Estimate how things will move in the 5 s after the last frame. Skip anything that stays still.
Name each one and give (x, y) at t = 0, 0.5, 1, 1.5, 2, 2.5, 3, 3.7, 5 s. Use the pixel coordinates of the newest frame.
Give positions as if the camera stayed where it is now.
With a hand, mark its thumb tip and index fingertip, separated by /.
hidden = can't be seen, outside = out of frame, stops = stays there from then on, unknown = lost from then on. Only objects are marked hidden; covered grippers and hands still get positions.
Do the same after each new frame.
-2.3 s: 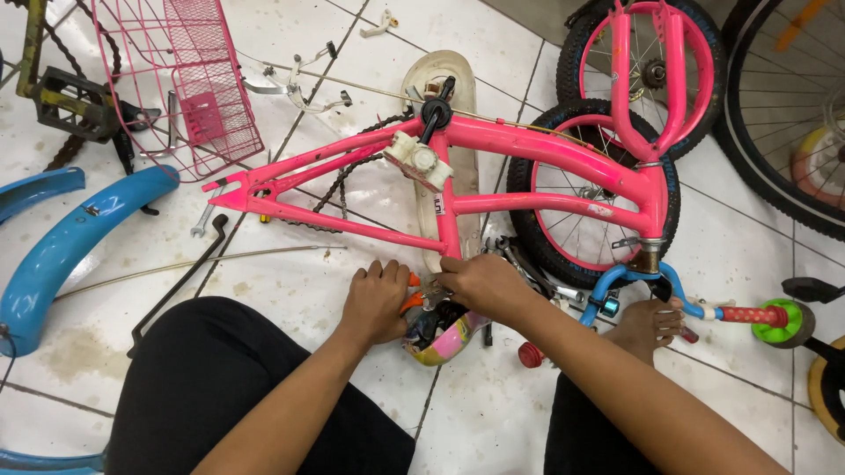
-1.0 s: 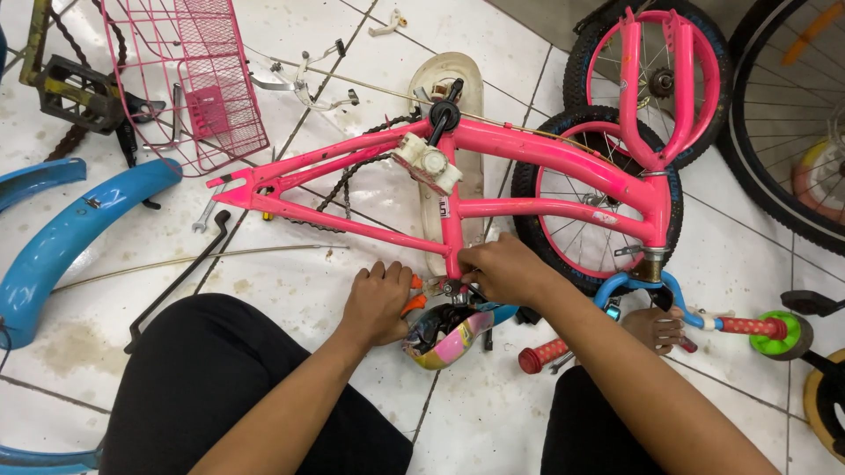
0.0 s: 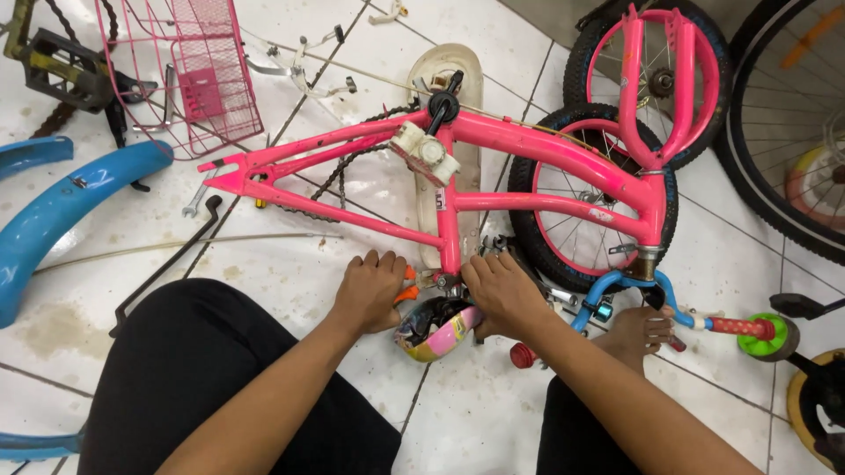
dark metal wrench: (461, 286) (460, 294) (459, 292) (461, 278) (468, 279) (450, 272) (442, 267) (480, 262) (466, 259)
left hand: (383, 302)/(396, 274) (383, 303)/(397, 276) (382, 301)/(398, 273) (385, 290)/(398, 261) (388, 287)/(401, 258) stops
right hand: (485, 328)/(472, 282) (481, 333)/(472, 296) (485, 334)/(470, 298) (480, 313)/(467, 272) (453, 318)/(466, 276) (445, 285)/(447, 267) (452, 282)/(449, 274) (469, 269)/(470, 262) (461, 258)/(467, 251)

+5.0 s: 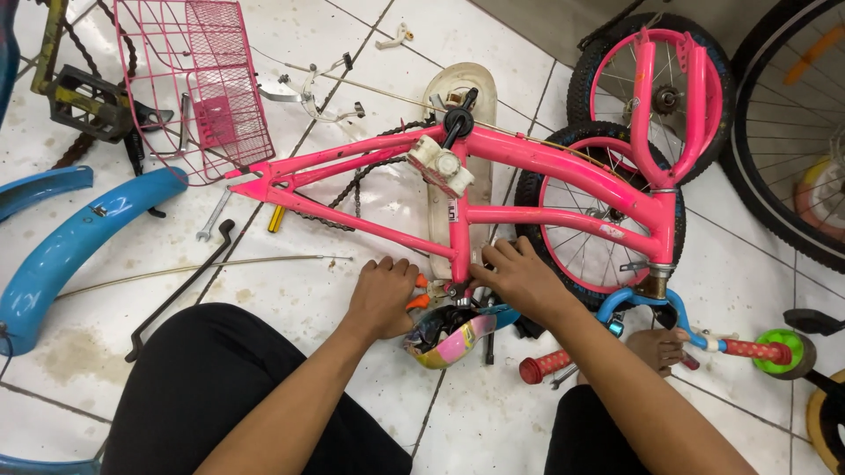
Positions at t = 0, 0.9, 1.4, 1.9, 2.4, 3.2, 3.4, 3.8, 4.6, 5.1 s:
dark metal wrench: (475, 280) (492, 254) (480, 255) (480, 263) (472, 273) (471, 281) (475, 282) (475, 286) stops
right hand: (470, 278)/(475, 271) (467, 280)/(486, 235) (469, 266)/(483, 227) (469, 256)/(483, 239) (515, 345)/(470, 257) (512, 338)/(478, 269) (481, 312)/(475, 266) (466, 288)/(484, 265) (473, 292)/(498, 287) (471, 301)/(501, 299)

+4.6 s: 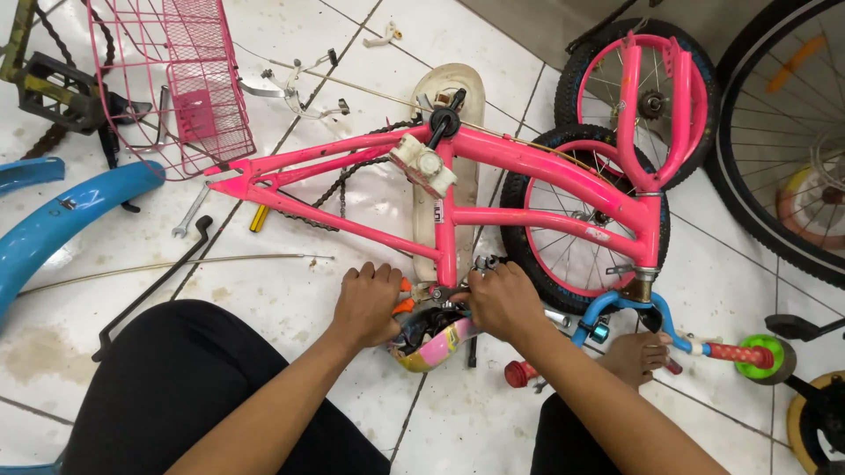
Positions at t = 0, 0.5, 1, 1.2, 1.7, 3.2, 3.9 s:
dark metal wrench: (461, 294) (461, 293) (493, 270) (482, 273) (482, 284) (458, 288) (459, 297)
right hand: (455, 294)/(481, 290) (452, 303)/(483, 302) (485, 276)/(495, 284) (478, 279)/(480, 280) (467, 284)/(465, 286) (478, 342)/(470, 279) (472, 345)/(477, 307)

